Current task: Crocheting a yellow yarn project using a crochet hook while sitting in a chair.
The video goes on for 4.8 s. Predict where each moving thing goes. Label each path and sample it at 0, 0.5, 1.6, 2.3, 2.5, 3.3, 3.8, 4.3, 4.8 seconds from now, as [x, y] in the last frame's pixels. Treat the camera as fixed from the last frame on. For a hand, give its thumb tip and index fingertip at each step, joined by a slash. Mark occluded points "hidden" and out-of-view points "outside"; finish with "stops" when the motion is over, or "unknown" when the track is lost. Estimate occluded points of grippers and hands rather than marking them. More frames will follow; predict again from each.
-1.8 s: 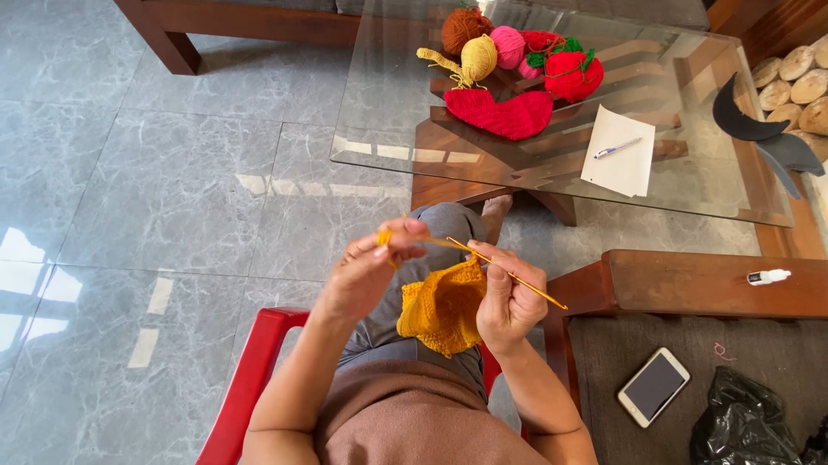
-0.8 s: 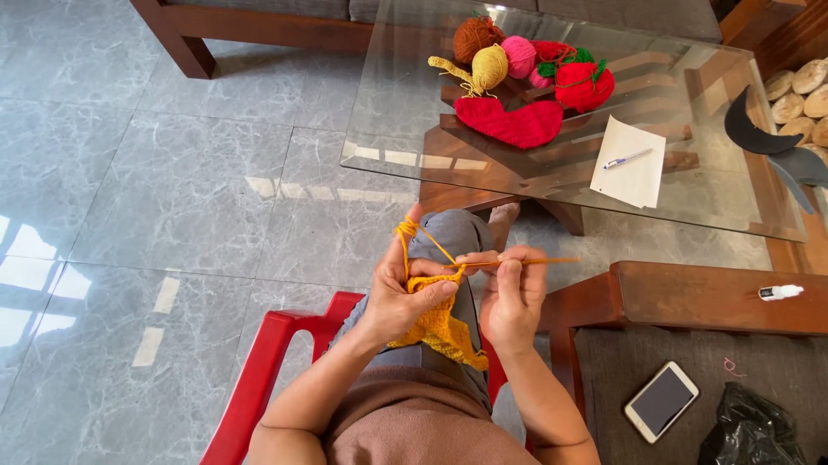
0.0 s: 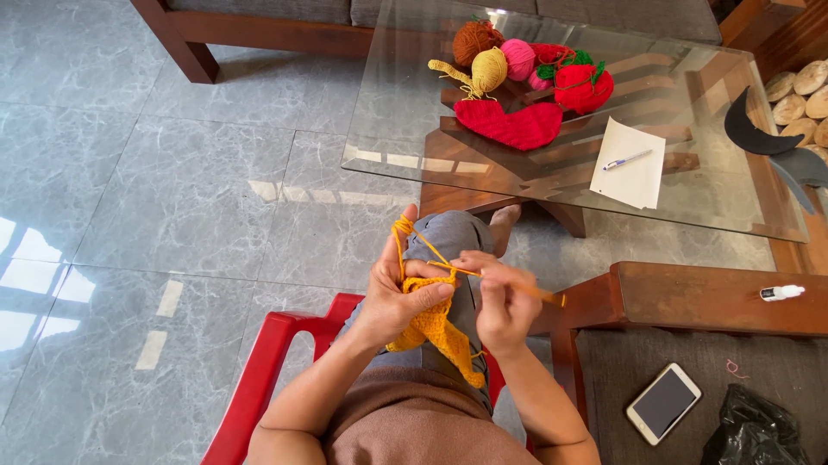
orange-gold crochet hook: [495, 280] [516, 268] [496, 302] [491, 314] [503, 303] [494, 265] [492, 284] [491, 310] [497, 297]
yellow crochet piece: [433, 323] [435, 326] [436, 318] [423, 317] [423, 317] [448, 315] [447, 328] [451, 332] [439, 327]
left hand: [451, 292]/[410, 214] [452, 294]/[430, 225] [447, 275]/[425, 221] [439, 279]/[426, 221] [438, 284]/[431, 237] [429, 268]/[410, 268] [456, 300]/[415, 211] [457, 295]/[407, 218] [447, 300]/[429, 218]
right hand: [486, 278]/[480, 278] [512, 270]/[503, 266] [475, 291]/[477, 287] [474, 307]/[461, 294] [488, 297]/[475, 288] [495, 267]/[493, 268] [490, 282]/[489, 283] [462, 293]/[470, 294] [485, 295]/[485, 292]

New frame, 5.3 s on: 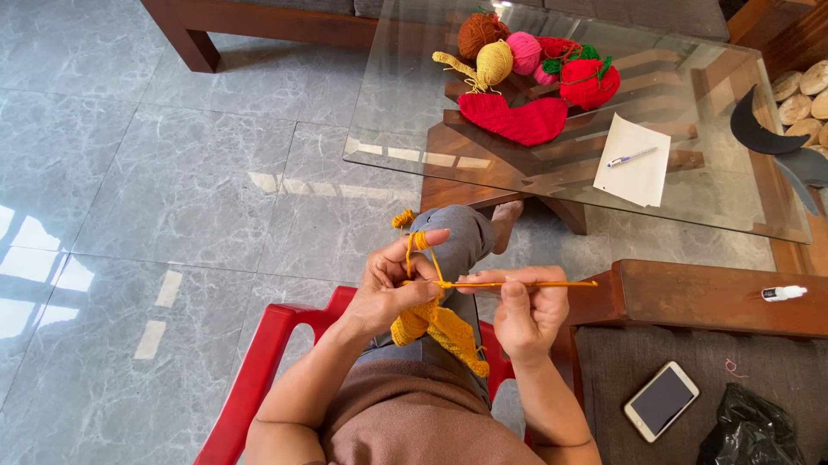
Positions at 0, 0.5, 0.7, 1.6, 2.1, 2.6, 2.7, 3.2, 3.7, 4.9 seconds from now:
orange-gold crochet hook: [520, 284] [510, 272] [509, 269] [488, 302] [509, 318] [503, 319] [508, 312] [509, 290] [501, 270] [502, 261]
yellow crochet piece: [437, 327] [453, 319] [452, 319] [441, 319] [439, 324] [433, 329] [433, 329] [443, 324] [451, 320] [454, 315]
left hand: [443, 290]/[445, 232] [436, 261]/[435, 247] [425, 268]/[403, 283] [449, 300]/[438, 220] [435, 289]/[439, 231] [433, 289]/[443, 238] [433, 289]/[443, 240] [432, 288]/[444, 238] [451, 288]/[446, 238] [453, 283]/[448, 254]
right hand: [514, 283]/[509, 280] [511, 271]/[511, 269] [512, 268]/[511, 268] [478, 301]/[474, 297] [495, 313]/[496, 310] [487, 315]/[488, 312] [496, 308]/[496, 305] [498, 290]/[498, 287] [499, 272]/[500, 267] [503, 264]/[507, 263]

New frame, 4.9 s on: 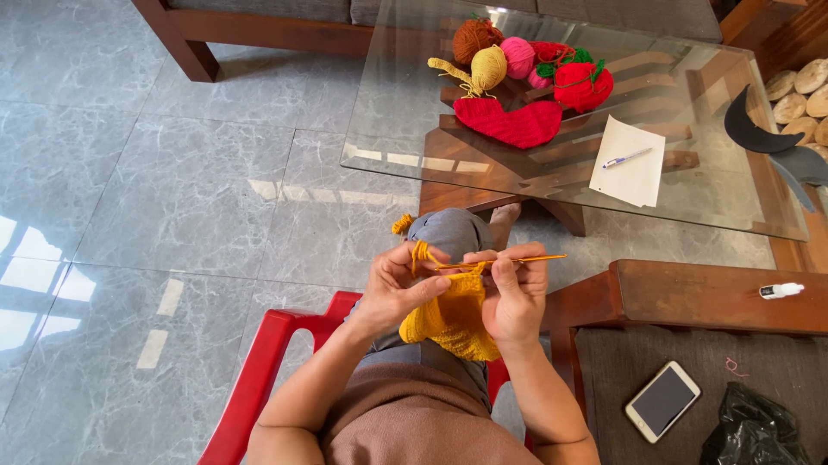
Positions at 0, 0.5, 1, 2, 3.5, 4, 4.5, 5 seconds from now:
orange-gold crochet hook: [498, 261] [501, 305] [496, 282] [497, 284] [516, 299] [481, 264] [482, 304] [494, 257]
yellow crochet piece: [452, 315] [433, 339] [439, 321] [450, 326] [436, 336] [442, 324] [438, 323] [431, 328]
left hand: [450, 283]/[445, 255] [427, 287]/[431, 276] [424, 245]/[424, 252] [467, 310]/[419, 212] [428, 290]/[457, 240] [452, 286]/[422, 212] [450, 283]/[436, 224] [446, 294]/[437, 238]
right hand: [500, 263]/[504, 263] [501, 306]/[504, 302] [494, 280]/[501, 279] [483, 282]/[494, 282] [504, 303]/[506, 301] [477, 264]/[480, 264] [466, 291]/[472, 288] [493, 257]/[493, 256]

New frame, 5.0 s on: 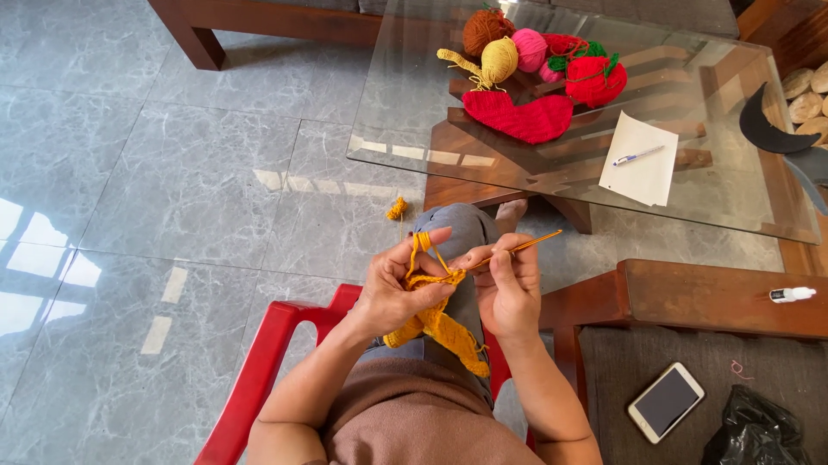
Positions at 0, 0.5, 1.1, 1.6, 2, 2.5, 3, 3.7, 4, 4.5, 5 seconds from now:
orange-gold crochet hook: [502, 254] [513, 268] [464, 301] [497, 314] [511, 274] [492, 289] [492, 285] [515, 293] [517, 274] [461, 281] [484, 298]
left hand: [452, 291]/[444, 234] [448, 290]/[448, 236] [447, 271]/[433, 216] [441, 285]/[435, 248] [448, 293]/[437, 263] [462, 276]/[428, 208] [448, 288]/[400, 200] [445, 289]/[428, 213] [445, 287]/[439, 222] [453, 279]/[417, 209] [430, 275]/[423, 213]
right hand: [501, 254]/[501, 253] [503, 267]/[506, 265] [448, 291]/[453, 294] [476, 303]/[480, 302] [503, 272]/[505, 274] [474, 280]/[481, 279] [466, 285]/[463, 279] [499, 290]/[482, 284] [515, 272]/[510, 272] [452, 285]/[452, 283] [473, 300]/[473, 294]

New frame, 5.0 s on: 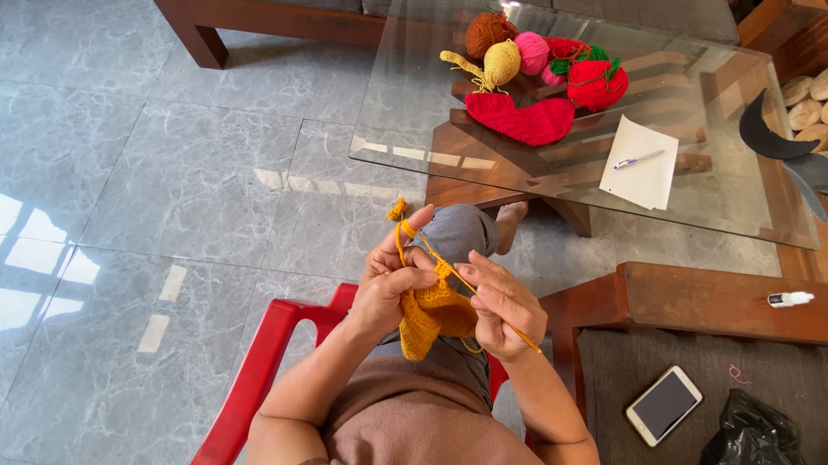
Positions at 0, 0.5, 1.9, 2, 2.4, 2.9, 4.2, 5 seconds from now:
orange-gold crochet hook: [485, 298] [498, 321] [509, 291] [513, 279] [499, 273] [505, 257] [502, 253] [485, 297]
left hand: [432, 275]/[425, 214] [417, 279]/[435, 229] [431, 285]/[440, 231] [444, 289]/[443, 226] [458, 292]/[453, 226] [453, 278]/[448, 219] [450, 282]/[451, 245] [460, 285]/[419, 213]
right hand: [475, 300]/[475, 294] [485, 318]/[487, 310] [500, 290]/[495, 287] [507, 281]/[502, 276] [495, 272]/[493, 269] [505, 255]/[501, 256] [504, 254]/[499, 254] [478, 284]/[479, 283]

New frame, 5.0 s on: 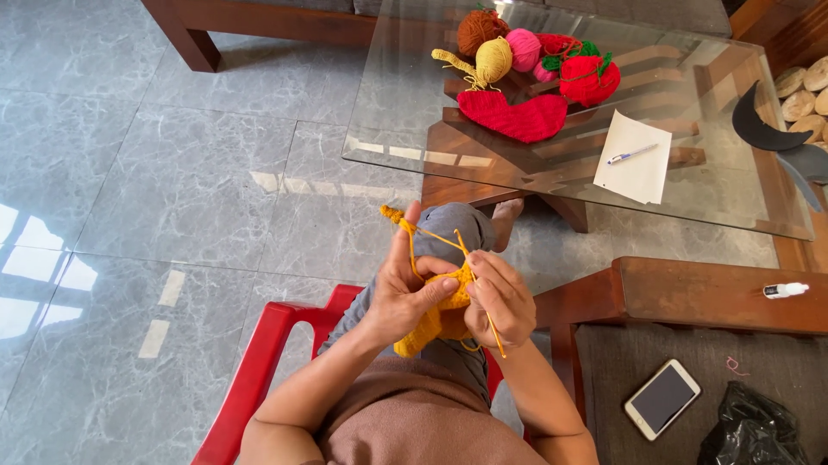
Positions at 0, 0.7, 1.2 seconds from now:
orange-gold crochet hook: [480, 293] [509, 265] [495, 283]
left hand: [456, 282]/[413, 210] [444, 295]/[427, 218] [437, 278]/[427, 222]
right hand: [473, 280]/[474, 280] [509, 264]/[504, 262] [483, 281]/[476, 281]

